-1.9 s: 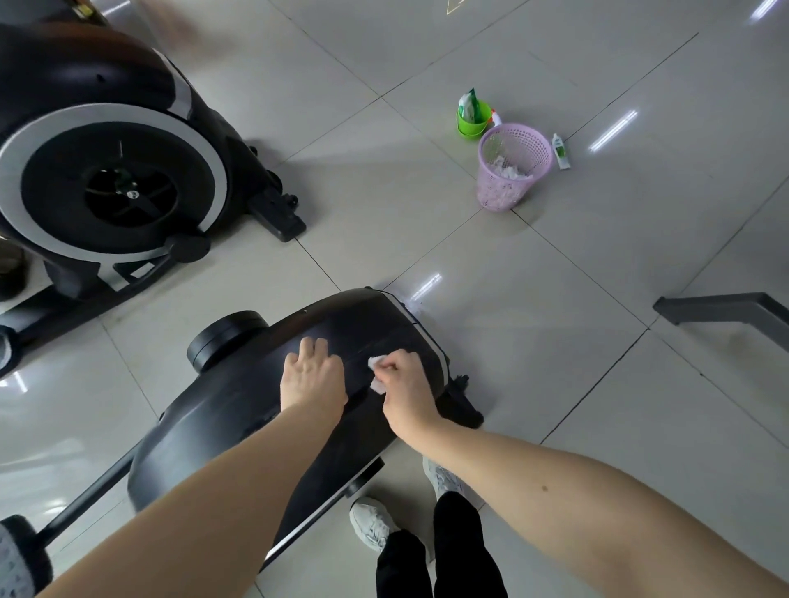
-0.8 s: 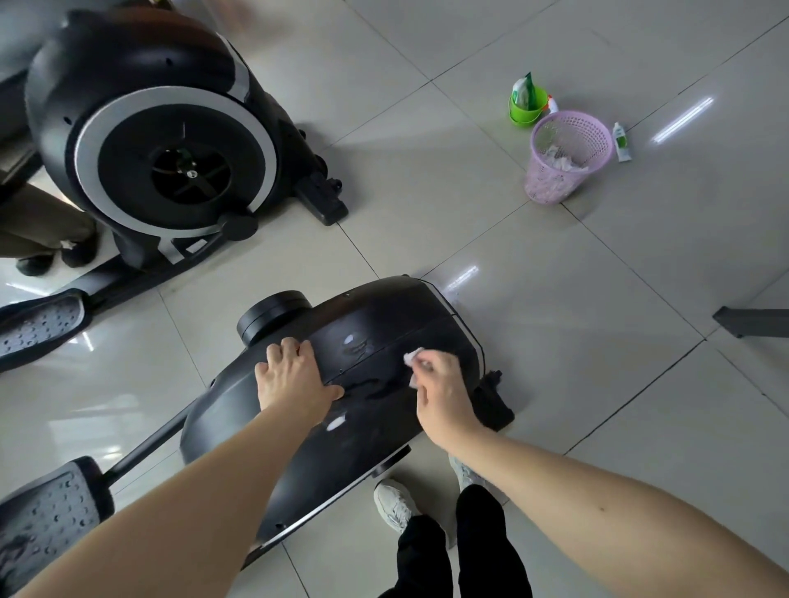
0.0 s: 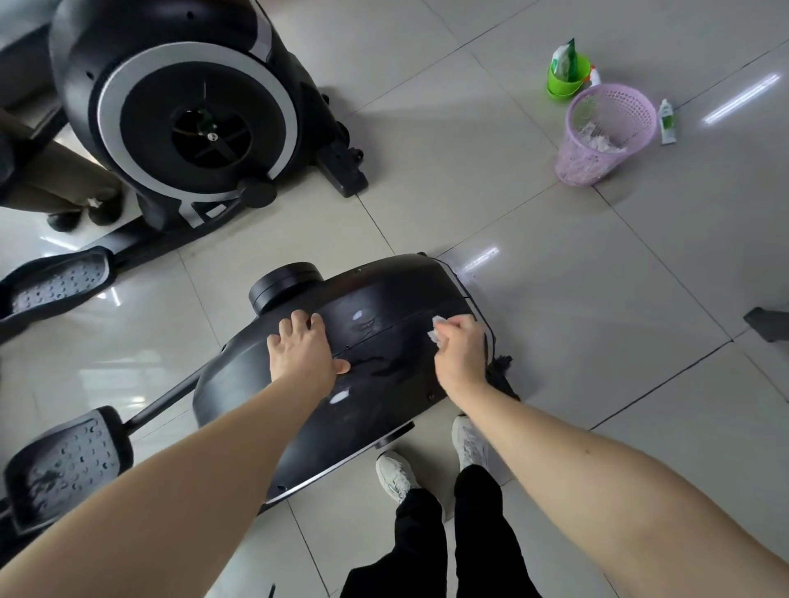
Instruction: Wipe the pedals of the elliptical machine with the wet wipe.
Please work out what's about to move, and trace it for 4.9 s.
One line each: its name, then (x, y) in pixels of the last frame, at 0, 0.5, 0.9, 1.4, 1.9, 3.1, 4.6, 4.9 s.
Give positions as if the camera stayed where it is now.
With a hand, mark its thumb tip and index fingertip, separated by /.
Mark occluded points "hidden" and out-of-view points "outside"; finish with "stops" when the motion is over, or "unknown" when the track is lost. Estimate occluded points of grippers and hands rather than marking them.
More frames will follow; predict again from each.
white wet wipe: (436, 328) (396, 320) (363, 318) (343, 318) (375, 295) hidden (370, 353) (306, 421)
left hand: (348, 359)/(315, 317) (325, 342)/(294, 308) (325, 341)/(287, 319) (324, 339)/(285, 318) (323, 340)/(283, 316) (230, 358)/(230, 344) (302, 418)/(262, 361) (304, 421)/(263, 371)
right hand: (438, 327)/(437, 330) (407, 335)/(397, 322) (376, 325)/(366, 320) (354, 321)/(347, 325) (384, 295)/(374, 299) (292, 336)/(279, 330) (381, 355)/(380, 365) (326, 425)/(319, 438)

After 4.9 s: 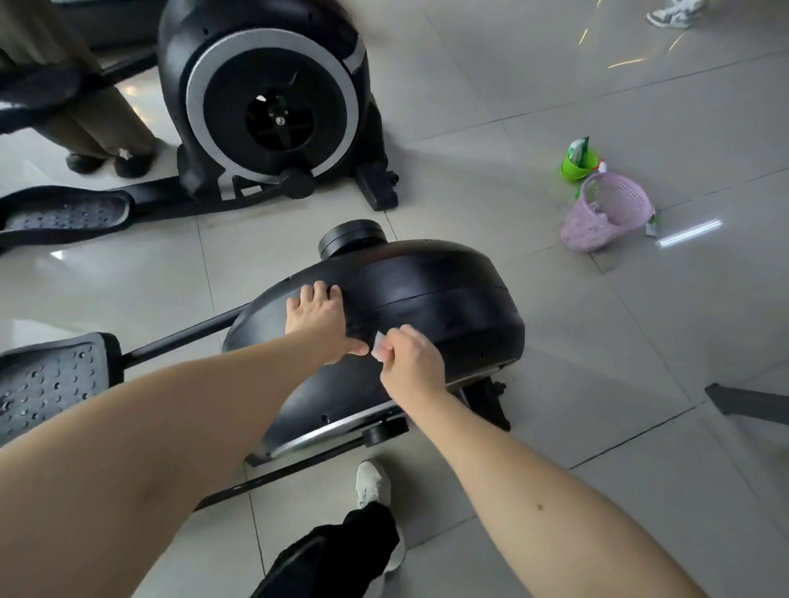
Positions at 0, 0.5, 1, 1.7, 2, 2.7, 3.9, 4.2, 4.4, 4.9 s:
white wet wipe: (378, 345) (374, 352) (346, 372) (344, 404) (341, 415) (350, 419) (357, 349) (379, 310) (332, 334) (377, 333)
left hand: (371, 348)/(336, 298) (371, 345)/(334, 292) (355, 335)/(329, 285) (338, 428)/(342, 409) (334, 422)/(329, 418) (334, 403)/(336, 413) (359, 370)/(347, 328) (301, 345)/(314, 307) (285, 356)/(300, 319) (292, 372)/(303, 333)
right hand: (394, 354)/(391, 360) (384, 365)/(376, 368) (347, 385)/(339, 395) (353, 420)/(352, 416) (350, 430)/(348, 433) (354, 426)/(384, 394) (369, 363)/(358, 353) (384, 337)/(376, 321) (340, 346)/(337, 344) (392, 348)/(376, 335)

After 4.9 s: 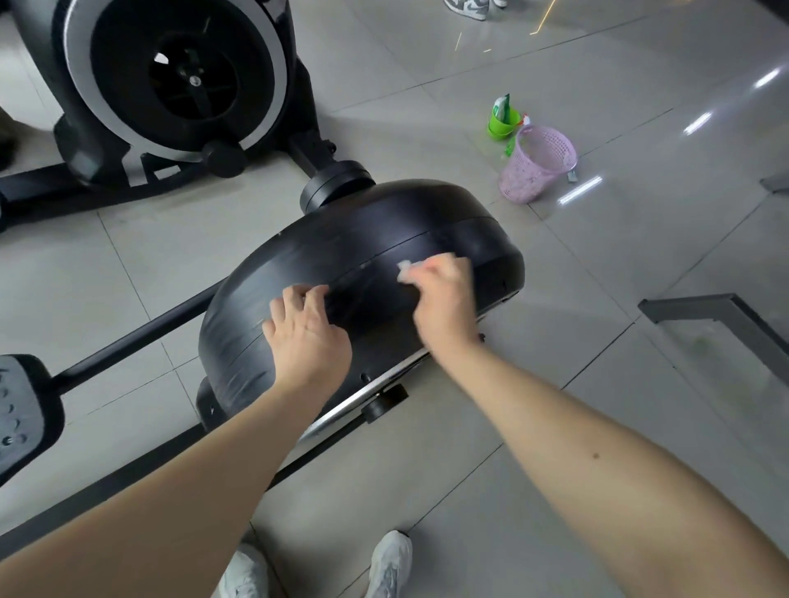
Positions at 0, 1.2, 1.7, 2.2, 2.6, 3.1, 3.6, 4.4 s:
white wet wipe: (406, 271) (407, 284) (370, 259) (371, 234) (358, 235) (287, 321) (253, 369) (261, 236)
left hand: (320, 331)/(321, 285) (283, 360)/(283, 320) (259, 344)/(251, 309) (253, 333)/(243, 301) (244, 340)/(233, 309) (218, 368)/(207, 339) (221, 367)/(209, 341) (191, 339)/(184, 316)
right hand: (425, 285)/(406, 273) (420, 287)/(405, 283) (385, 276)/(370, 268) (381, 252)/(372, 250) (370, 250)/(356, 243) (302, 326)/(287, 325) (277, 370)/(259, 372) (284, 248)/(269, 249)

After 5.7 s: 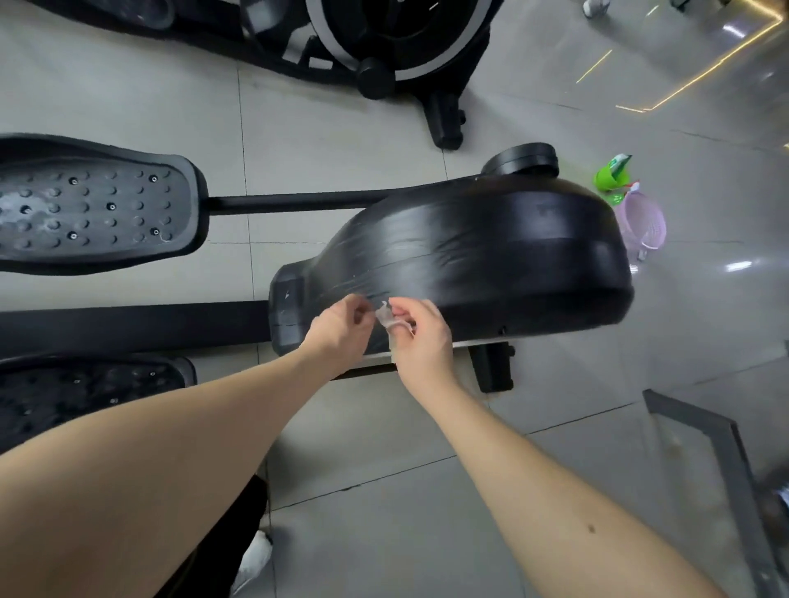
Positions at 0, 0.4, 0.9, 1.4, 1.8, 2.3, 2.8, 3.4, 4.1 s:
white wet wipe: (390, 317) (391, 394) (340, 391) (428, 316) (432, 311) (359, 332) (356, 347) (383, 316) (357, 312)
left hand: (369, 314)/(374, 313) (397, 369)/(391, 376) (339, 376)/(335, 379) (364, 328)/(367, 299) (371, 322)/(373, 297) (355, 325)/(369, 306) (344, 320)/(358, 300) (334, 314)/(351, 301) (336, 301)/(348, 287)
right hand: (402, 325)/(391, 304) (395, 387)/(400, 364) (334, 396)/(348, 385) (435, 338)/(427, 324) (439, 338)/(432, 321) (364, 345)/(361, 342) (367, 363)/(360, 348) (394, 331)/(382, 328) (380, 323)/(366, 318)

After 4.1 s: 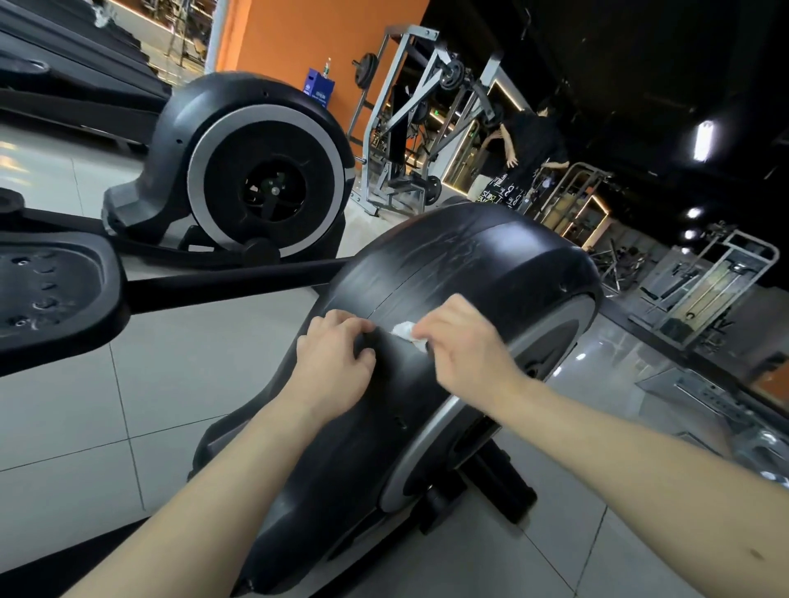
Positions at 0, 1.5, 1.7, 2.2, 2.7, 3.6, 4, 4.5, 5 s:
white wet wipe: (408, 333) (425, 243) (409, 248) (369, 259) (420, 217) (309, 303) (313, 352) (318, 425) (321, 412)
left hand: (364, 348)/(373, 327) (343, 333)/(347, 308) (326, 340)/(328, 315) (293, 336)/(300, 316) (289, 337)/(295, 317) (230, 373)/(235, 351) (235, 397)/(243, 375) (284, 399)/(290, 380) (280, 395)/(289, 375)
right hand: (447, 326)/(426, 332) (446, 254)/(431, 249) (350, 347)/(338, 340) (384, 270)/(378, 266) (426, 223)/(426, 231) (330, 302)/(327, 298) (296, 460)/(288, 449) (334, 420)/(318, 425) (368, 448)/(356, 440)

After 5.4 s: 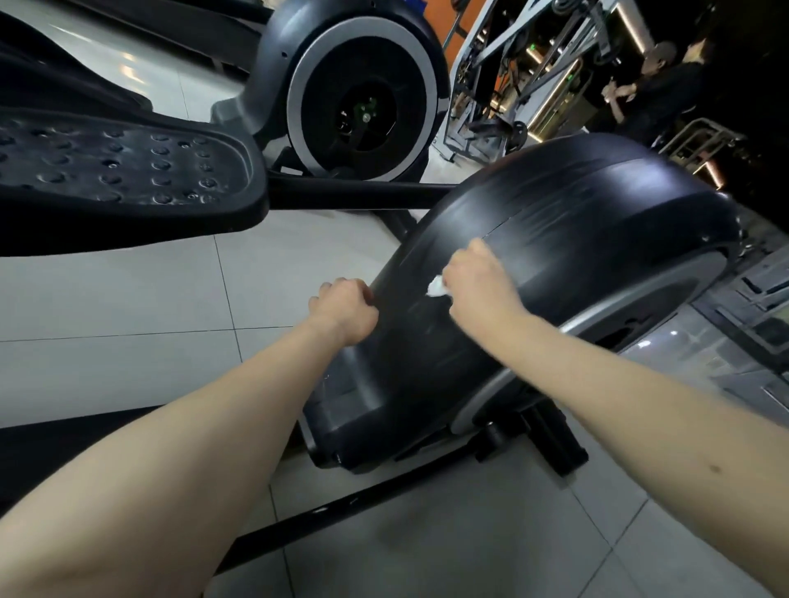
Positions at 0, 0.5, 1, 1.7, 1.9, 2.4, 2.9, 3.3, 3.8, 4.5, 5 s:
white wet wipe: (438, 287) (445, 248) (390, 361) (385, 392) (400, 349) (334, 397) (327, 412) (326, 420) (307, 380) (319, 344) (307, 354)
left hand: (366, 306)/(369, 297) (361, 309)/(366, 300) (349, 321)/(353, 312) (349, 356)/(348, 351) (340, 364)/(335, 368) (300, 378)/(297, 380) (303, 376)/(300, 378) (287, 373)/(280, 376) (269, 373)/(260, 377) (246, 367)/(247, 368) (252, 366)/(249, 368)
right hand: (457, 289)/(449, 298) (461, 263)/(455, 260) (403, 379)/(392, 366) (414, 429)/(402, 415) (421, 363)/(408, 349) (357, 413)/(340, 392) (337, 439)/(329, 416) (341, 440)/(328, 430) (323, 400)/(307, 386) (317, 350)/(320, 355) (322, 355)/(318, 348)

